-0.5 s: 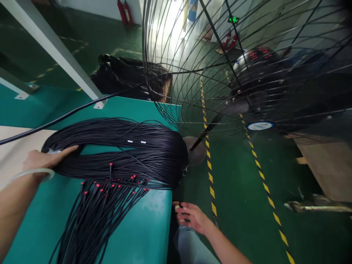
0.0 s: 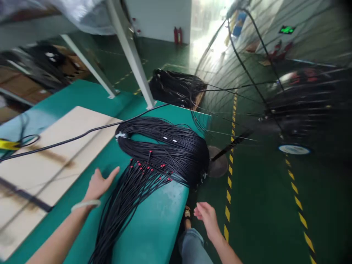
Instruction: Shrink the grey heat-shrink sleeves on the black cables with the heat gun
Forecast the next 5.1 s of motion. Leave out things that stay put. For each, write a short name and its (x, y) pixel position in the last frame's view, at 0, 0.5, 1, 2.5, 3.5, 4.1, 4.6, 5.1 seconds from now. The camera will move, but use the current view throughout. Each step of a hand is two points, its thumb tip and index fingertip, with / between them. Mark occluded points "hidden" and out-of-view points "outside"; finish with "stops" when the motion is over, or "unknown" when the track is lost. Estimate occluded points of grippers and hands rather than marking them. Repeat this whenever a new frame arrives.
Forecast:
black cable bundle with red tips and grey sleeves: (118, 209) (113, 218) outside outside outside outside outside outside
right hand: (197, 203)/(195, 207) (120, 210)/(120, 213) (79, 251)/(81, 242) (108, 221)/(120, 214) (94, 198)/(89, 206) (135, 137)/(132, 141) (154, 130)/(153, 132) (126, 255)/(111, 219)

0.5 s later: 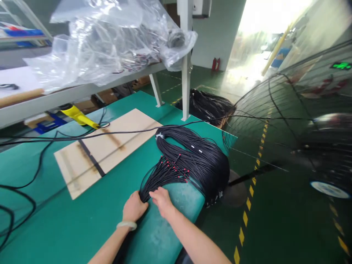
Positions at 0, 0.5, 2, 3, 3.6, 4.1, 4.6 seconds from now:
black cable bundle with red tips and grey sleeves: (146, 192) (125, 237) (138, 230) (129, 241) (137, 230) (146, 231) (152, 255)
left hand: (145, 203)/(141, 193) (128, 229)/(134, 221) outside/(139, 262) outside (124, 263)/(121, 243) outside/(130, 244) outside/(128, 263)
right hand: (152, 188)/(151, 191) (133, 199)/(129, 197) (144, 192)/(150, 192) (147, 169)/(144, 172) (176, 136)/(174, 138) (188, 135)/(187, 136) (151, 223)/(148, 191)

